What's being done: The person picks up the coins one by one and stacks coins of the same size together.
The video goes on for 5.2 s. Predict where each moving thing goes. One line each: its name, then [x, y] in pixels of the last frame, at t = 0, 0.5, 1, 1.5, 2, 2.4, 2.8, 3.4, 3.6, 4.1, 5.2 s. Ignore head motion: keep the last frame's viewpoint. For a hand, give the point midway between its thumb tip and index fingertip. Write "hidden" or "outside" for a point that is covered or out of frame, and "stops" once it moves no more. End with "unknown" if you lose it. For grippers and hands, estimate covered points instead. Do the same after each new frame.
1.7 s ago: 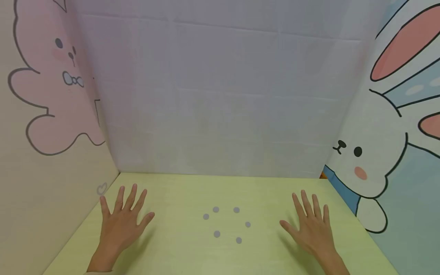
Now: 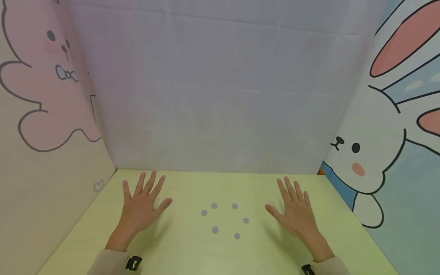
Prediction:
left hand: [167, 188] [173, 187] [178, 188] [184, 192] [188, 196] [193, 199] [195, 203] [196, 210] [196, 211] [198, 212] [201, 214]
right hand: [271, 192] [266, 190] [259, 190] [248, 191] [239, 194] [228, 198] [220, 203] [213, 208] [212, 209] [209, 212] [206, 214]

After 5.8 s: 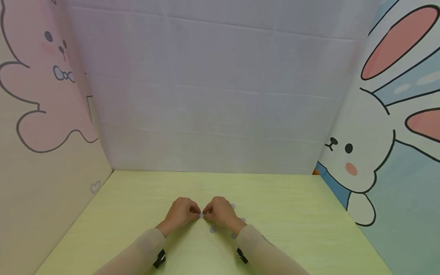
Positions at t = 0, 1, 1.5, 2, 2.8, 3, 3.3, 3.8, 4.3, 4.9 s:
small silver coin: [201, 215] [196, 222] [191, 227] [185, 234] [176, 239] stops
left hand: [199, 216] [194, 221] [189, 226] [183, 233] [174, 239] stops
right hand: [202, 216] [197, 222] [192, 227] [186, 233] [176, 241] [175, 241] [175, 241] [187, 227] [205, 217] [212, 217]

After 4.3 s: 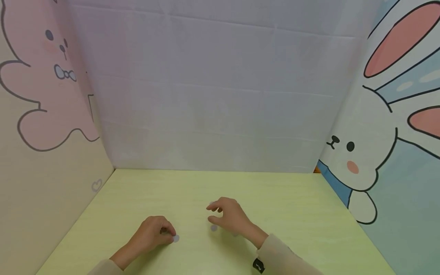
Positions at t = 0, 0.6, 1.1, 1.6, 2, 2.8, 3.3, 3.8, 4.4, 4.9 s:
right hand: [206, 215] [214, 215] [213, 225] [213, 228] [213, 228] [212, 229] [212, 229] [212, 229] [212, 229] [207, 230]

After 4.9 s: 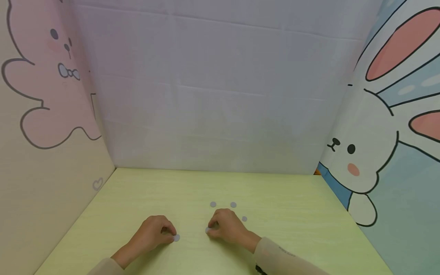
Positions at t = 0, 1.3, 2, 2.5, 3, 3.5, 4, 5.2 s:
large silver coin: [208, 230] [181, 236] [177, 238] stops
right hand: [207, 230] [182, 236] [177, 237] [178, 237] [179, 239] [178, 238] [178, 238] [182, 235]

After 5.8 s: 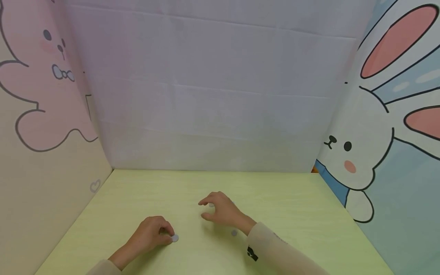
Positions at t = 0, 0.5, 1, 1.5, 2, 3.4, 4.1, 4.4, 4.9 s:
silver coin: [211, 205] [211, 205] [211, 205] [211, 206] [210, 209] [208, 222] [205, 230] [204, 232] [201, 236]
right hand: [199, 210] [210, 204] [212, 205] [211, 207] [209, 210] [206, 223] [204, 230] [203, 232] [201, 237]

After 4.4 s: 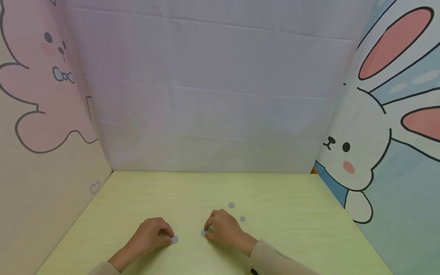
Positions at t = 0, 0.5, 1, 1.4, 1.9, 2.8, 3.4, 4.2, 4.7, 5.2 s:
silver coin: [203, 233] [201, 237] [198, 239] stops
left hand: [171, 241] [172, 241] [172, 241] [172, 241] [172, 241] [172, 241] [173, 241] [189, 238] [192, 238] [194, 239]
right hand: [203, 233] [200, 238] [197, 240] stops

